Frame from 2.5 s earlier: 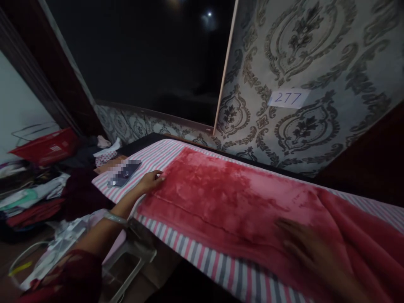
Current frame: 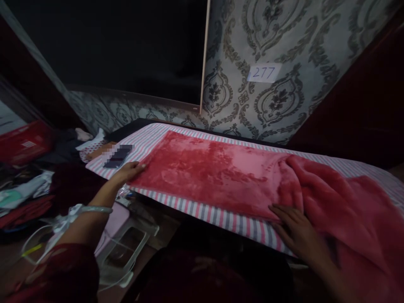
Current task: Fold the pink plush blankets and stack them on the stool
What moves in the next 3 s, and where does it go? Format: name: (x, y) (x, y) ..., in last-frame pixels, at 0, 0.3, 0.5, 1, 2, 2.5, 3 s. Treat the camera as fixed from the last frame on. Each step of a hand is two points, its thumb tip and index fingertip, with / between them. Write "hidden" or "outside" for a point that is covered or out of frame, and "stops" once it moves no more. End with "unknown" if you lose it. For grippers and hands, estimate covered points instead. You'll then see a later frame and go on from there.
pink plush blanket: (268, 183) (257, 184) (257, 181) (259, 181) (267, 172) (256, 160) (247, 151)

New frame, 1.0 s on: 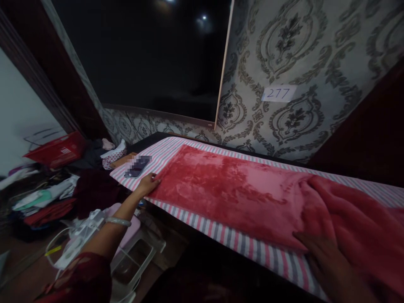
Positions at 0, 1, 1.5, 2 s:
pink plush blanket: (281, 202) (291, 193) (277, 179) (267, 168)
left hand: (160, 180)/(157, 178) (155, 145)/(152, 144) unknown

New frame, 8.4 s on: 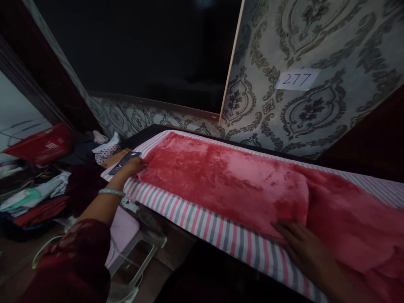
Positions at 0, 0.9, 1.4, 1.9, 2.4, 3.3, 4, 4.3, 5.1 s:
pink plush blanket: (281, 198) (269, 192) (262, 185) (272, 196) (279, 195) (284, 194) (244, 194) (238, 191) (246, 190)
left hand: (148, 162)/(143, 164) (173, 133)/(173, 132) (173, 129)/(174, 130) (174, 134)/(167, 135) unknown
right hand: (287, 238)/(273, 226) (267, 157)/(264, 157) (270, 152)/(268, 156) (267, 159)/(267, 155) (243, 219)/(236, 196) (236, 169)/(230, 165) (219, 147)/(220, 149) (222, 142)/(222, 143) (222, 145)/(223, 145)

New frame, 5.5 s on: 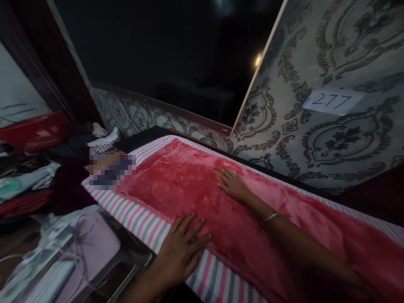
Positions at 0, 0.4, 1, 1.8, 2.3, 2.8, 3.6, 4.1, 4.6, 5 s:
pink plush blanket: (278, 221) (273, 226) (255, 211) (279, 216) (289, 221) (293, 236) (290, 231) (256, 221) (278, 241) (274, 237)
left hand: (199, 247)/(212, 238) (174, 214)/(178, 199) (215, 198)/(216, 185) (272, 206)/(267, 190) (304, 229)/(291, 218) outside (383, 194)/(383, 190) unknown
right hand: (217, 184)/(214, 171) (216, 207)/(213, 190) outside/(347, 291) outside outside outside unknown

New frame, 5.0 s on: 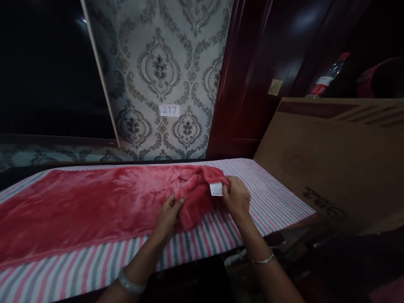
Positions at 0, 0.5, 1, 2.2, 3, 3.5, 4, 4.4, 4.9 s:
pink plush blanket: (126, 202) (123, 205) (127, 204) (131, 201) (131, 201) (171, 197) (230, 175) (229, 186) (224, 189)
left hand: (188, 198)/(187, 195) (198, 199)/(195, 197) (201, 202)/(197, 199) (203, 200)/(200, 199) (195, 190)/(196, 192) (205, 154)/(205, 151) (251, 111)/(255, 106) (254, 133)/(256, 130) (243, 157)/(240, 156)
right hand: (226, 184)/(221, 181) (213, 194)/(211, 194) (202, 202)/(195, 196) (208, 220)/(209, 207) (231, 219)/(225, 212) (279, 204)/(278, 201) (334, 172)/(333, 173) (308, 179)/(306, 182) (291, 186)/(290, 191)

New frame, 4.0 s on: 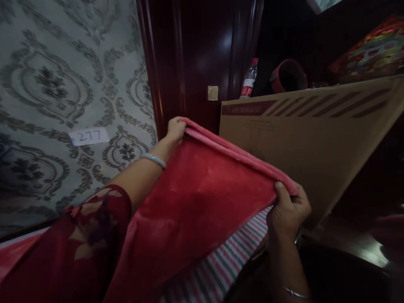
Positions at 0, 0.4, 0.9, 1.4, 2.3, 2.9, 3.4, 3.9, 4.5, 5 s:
pink plush blanket: (170, 219) (188, 221) (188, 221) (193, 213) (197, 214) (192, 218) (158, 212) (150, 220) (131, 231) (115, 252)
left hand: (186, 126)/(189, 119) (205, 146)/(206, 141) (205, 172)/(202, 171) (204, 157)/(206, 157) (211, 166)/(210, 167) (213, 171)/(211, 167) (222, 226)/(220, 224) unknown
right hand: (278, 184)/(278, 183) (263, 185)/(263, 189) (253, 194)/(255, 199) (260, 179)/(261, 180) (252, 189)/(253, 189) (253, 194)/(253, 193) (255, 195)/(254, 193) (255, 193)/(253, 191) (258, 196)/(256, 194) (258, 197)/(256, 195)

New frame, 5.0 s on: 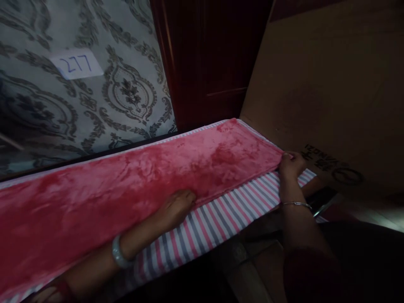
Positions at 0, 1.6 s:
pink plush blanket: (126, 189) (119, 201)
left hand: (190, 201)/(192, 207) (130, 241)/(133, 230)

